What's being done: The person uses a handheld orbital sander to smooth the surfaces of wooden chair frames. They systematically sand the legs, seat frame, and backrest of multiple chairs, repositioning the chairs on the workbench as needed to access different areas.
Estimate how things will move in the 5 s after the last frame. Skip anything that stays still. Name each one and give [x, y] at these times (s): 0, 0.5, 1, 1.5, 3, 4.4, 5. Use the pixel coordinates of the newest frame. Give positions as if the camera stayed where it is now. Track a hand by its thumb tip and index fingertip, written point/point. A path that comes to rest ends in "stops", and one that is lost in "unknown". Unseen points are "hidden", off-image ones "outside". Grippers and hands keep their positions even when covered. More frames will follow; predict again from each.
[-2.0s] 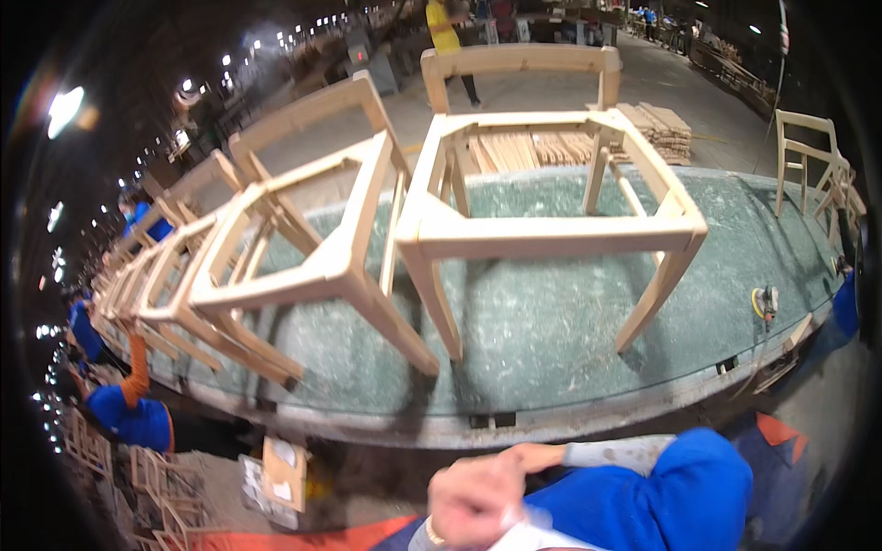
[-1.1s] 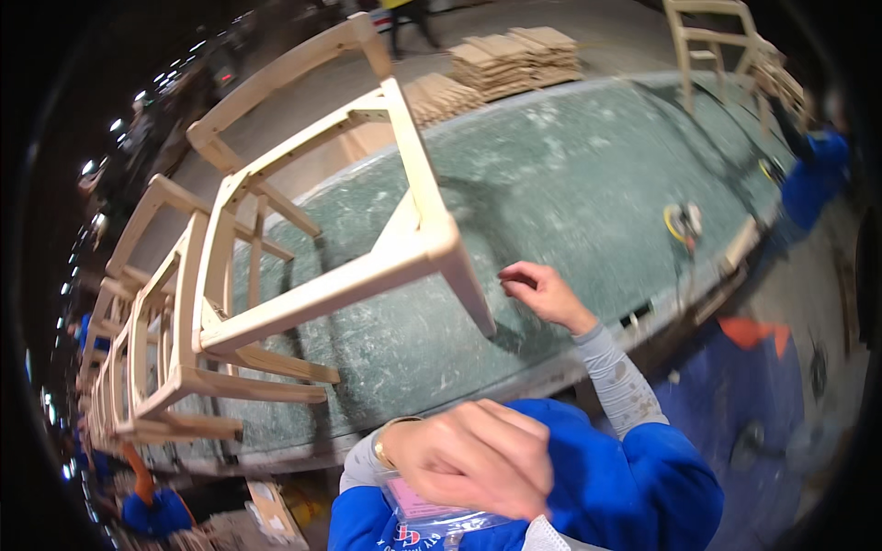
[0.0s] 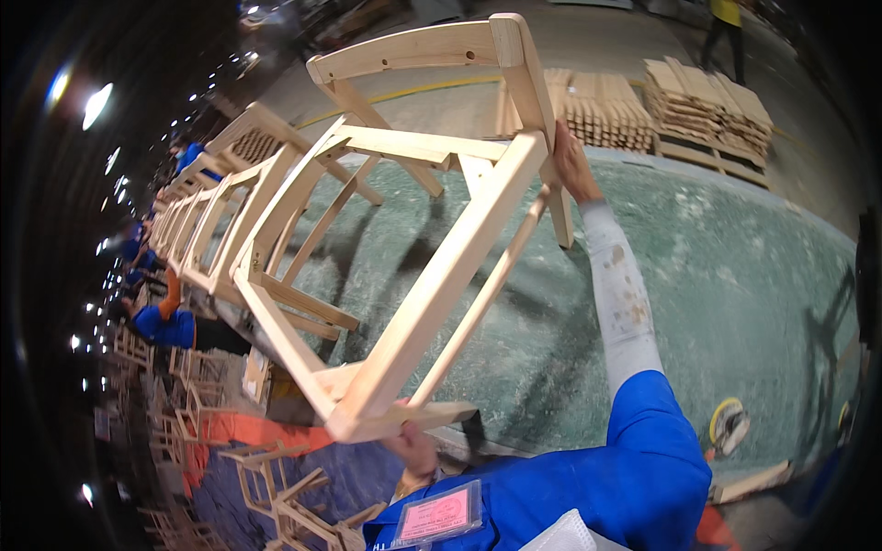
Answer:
wooden chair frame: [407, 227] [434, 175] [429, 144] [431, 150] [444, 191] [424, 158] [423, 161]
orbital sander with yellow pad: [729, 426] [729, 426] [730, 424] [734, 382] [581, 9] [603, 353] [431, 386]
left hand: [405, 418]/[399, 398] [210, 259]/[236, 260] [220, 217]/[246, 218] [218, 225]/[244, 227] [263, 300]/[257, 291] [228, 222]/[251, 204] [231, 221]/[253, 203]
right hand: [558, 114]/[542, 125] [756, 221]/[766, 200] [730, 415]/[758, 408] [727, 387]/[764, 361] [623, 49]/outside [617, 360]/[643, 305] [445, 390]/[445, 355]

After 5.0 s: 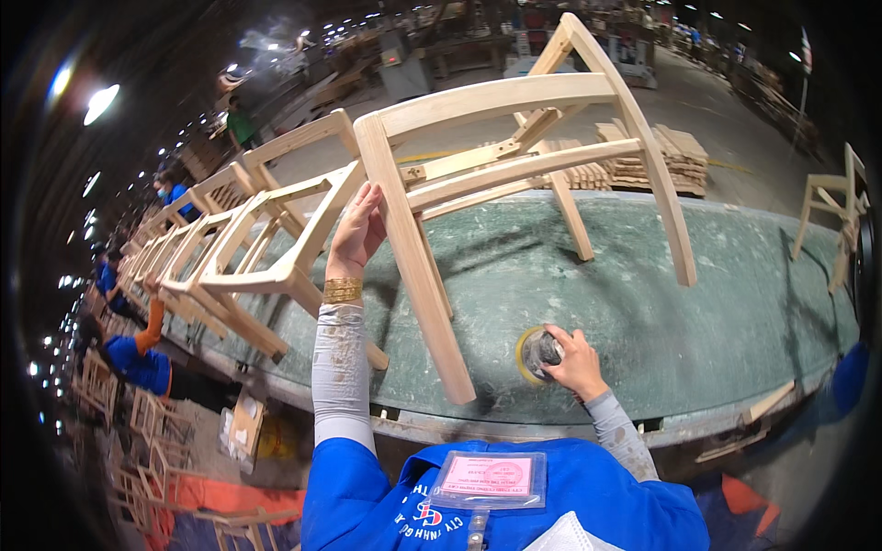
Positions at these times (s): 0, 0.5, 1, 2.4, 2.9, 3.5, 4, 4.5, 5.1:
wooden chair frame: [510, 179] [494, 198] [490, 196] [508, 200] [521, 191] [532, 197] [522, 197] [531, 194] [506, 198]
orbital sander with yellow pad: [543, 354] [576, 162] [542, 107] [415, 114] [413, 120] [416, 124] [410, 93] [419, 122] [489, 154]
left hand: [375, 183]/[391, 177] [391, 205]/[406, 191] [393, 208]/[406, 198] [394, 207]/[407, 197] [384, 212]/[398, 202] [381, 213]/[393, 207] [387, 221]/[399, 210] stops
right hand: [545, 366]/[548, 326] [580, 181]/[607, 121] [544, 117]/[564, 70] [417, 128]/[410, 68] [419, 139]/[401, 85] [421, 147]/[400, 94] [415, 105]/[401, 52] [425, 142]/[417, 82] [504, 168]/[517, 101]

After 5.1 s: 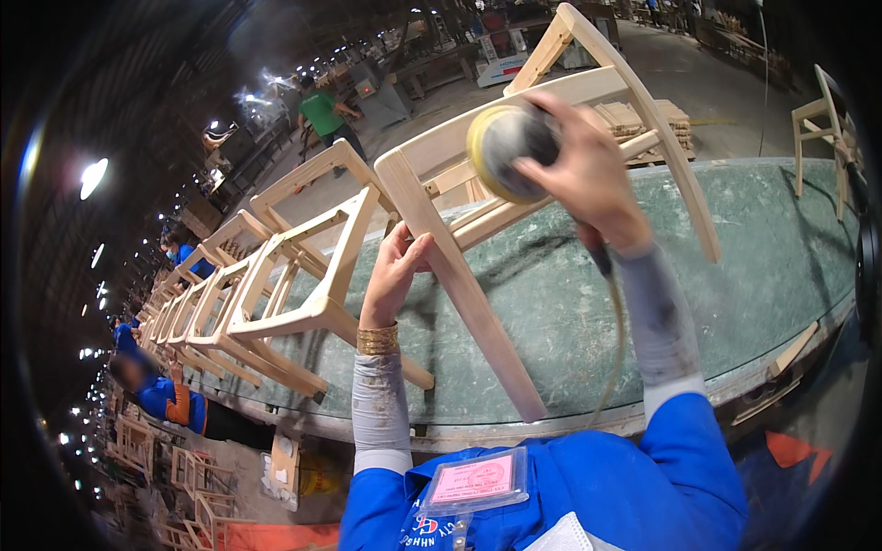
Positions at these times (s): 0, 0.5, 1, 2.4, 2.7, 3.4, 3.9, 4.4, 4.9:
wooden chair frame: [531, 193] [523, 190] [520, 201] [558, 142] [563, 142] [552, 148] [555, 143] [558, 144] [563, 144]
orbital sander with yellow pad: [514, 152] [606, 351] [608, 345] [608, 345] [604, 344] [684, 257] [683, 260] [682, 255] [687, 265]
left hand: [426, 236]/[433, 224] [422, 207]/[432, 202] [431, 220]/[447, 219] [441, 198]/[435, 199] [443, 194]/[438, 195] [444, 206]/[440, 208] [443, 209]/[440, 208] stops
right hand: [530, 163]/[530, 98] [606, 356]/[621, 321] [498, 358]/[524, 312] [622, 323]/[633, 312] [601, 346]/[609, 318] [679, 283]/[701, 242] [680, 289]/[697, 244] [680, 287]/[698, 243] [683, 293]/[702, 249]

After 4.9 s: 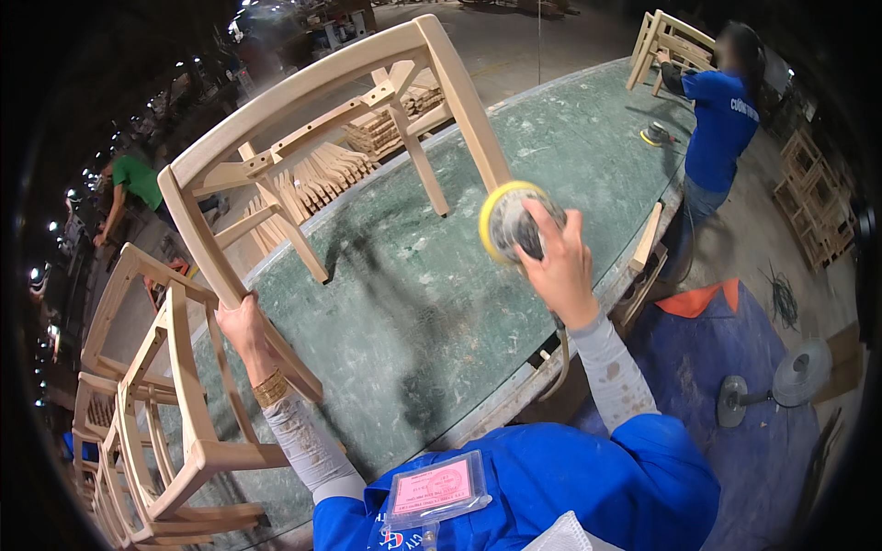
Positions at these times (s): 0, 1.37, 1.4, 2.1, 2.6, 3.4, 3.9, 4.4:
orbital sander with yellow pad: [520, 225] [514, 198] [514, 193] [507, 170] [504, 167] [503, 146] [485, 129] [471, 53]
left hand: [251, 292]/[244, 291] [253, 299]/[248, 298] [253, 299]/[248, 299] [258, 309]/[252, 308] [259, 311]/[254, 309] [255, 305]/[250, 303] [255, 306]/[248, 303] [266, 305]/[257, 301]
right hand: [525, 250]/[530, 203] [525, 233]/[527, 184] [524, 227]/[527, 177] [518, 193]/[519, 139] [516, 192]/[519, 136] [515, 168]/[518, 109] [496, 147]/[496, 88] [490, 61]/[487, 3]

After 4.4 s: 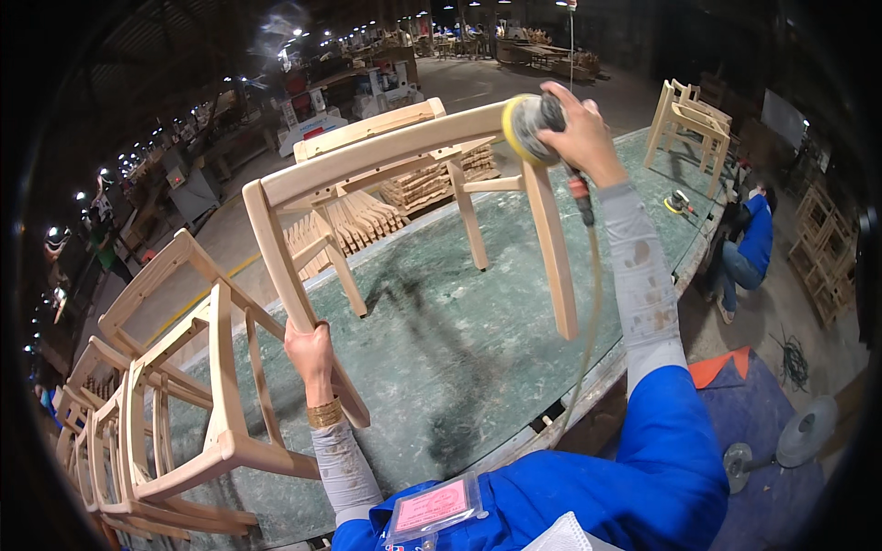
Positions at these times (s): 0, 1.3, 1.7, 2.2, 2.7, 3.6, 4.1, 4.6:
wooden chair frame: [413, 214] [394, 216] [378, 230] [347, 244] [344, 248] [386, 243] [395, 222] [443, 187]
orbital sander with yellow pad: [535, 129] [569, 245] [468, 247] [297, 150] [364, 165] [488, 386] stops
left hand: [319, 321]/[309, 316] [293, 321]/[328, 327] [321, 328]/[347, 326] [341, 333]/[364, 316] [332, 330]/[359, 321] [343, 309]/[323, 287] [376, 248]/[371, 248] [440, 201]/[435, 201]
right hand: [547, 138]/[548, 88] [575, 261]/[587, 216] [467, 283]/[463, 223] [293, 164]/[257, 124] [348, 184]/[344, 123] [411, 393]/[424, 373] [514, 349]/[517, 337] [470, 387]/[473, 363]

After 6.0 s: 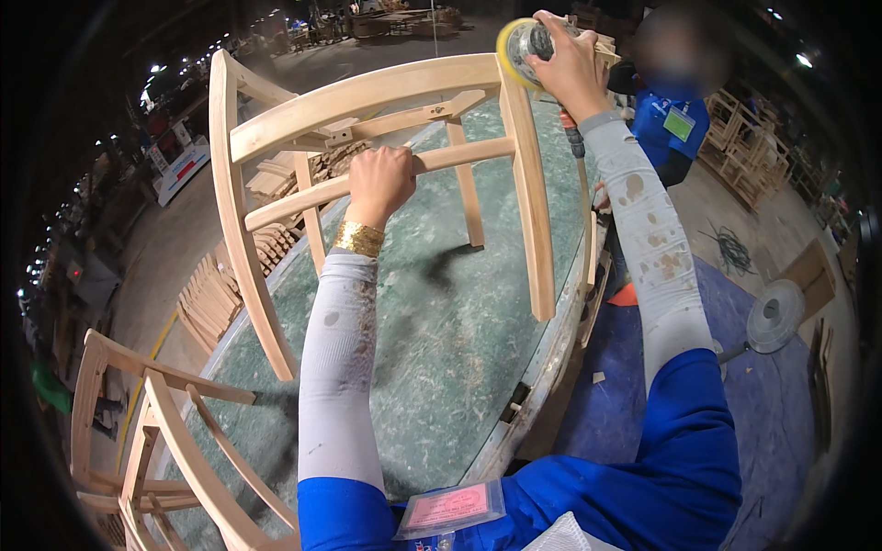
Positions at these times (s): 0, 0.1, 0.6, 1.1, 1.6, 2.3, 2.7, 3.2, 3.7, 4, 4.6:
wooden chair frame: [386, 165] [387, 162] [384, 166] [387, 159] [386, 161] [379, 169] [387, 177] [382, 237] [451, 161] [390, 169] [390, 169]
orbital sander with yellow pad: [529, 52] [532, 50] [510, 57] [535, 72] [527, 74] [511, 329] [443, 390] [426, 390] stops
wooden chair frame: [165, 455] [165, 455] [165, 455] [165, 455] [165, 455] [165, 455] [165, 455] [165, 455] [165, 455] [165, 455] [200, 547]
left hand: [400, 166]/[400, 168] [400, 165]/[402, 165] [401, 166]/[400, 167] [407, 162]/[401, 163] [404, 164]/[402, 161] [396, 162]/[396, 160] [405, 188]/[398, 189] [364, 295]/[365, 299] [459, 209]/[442, 176] [468, 462]/[461, 459] [356, 507]/[330, 521]
right hand: [530, 53]/[537, 12] [529, 49]/[541, 10] [517, 53]/[528, 11] [537, 68]/[549, 32] [541, 70]/[558, 32] [526, 352]/[529, 307] [443, 407]/[434, 379] [538, 271]/[544, 256] [511, 225]/[537, 224] [405, 232]/[427, 209] [146, 318]/[152, 346]

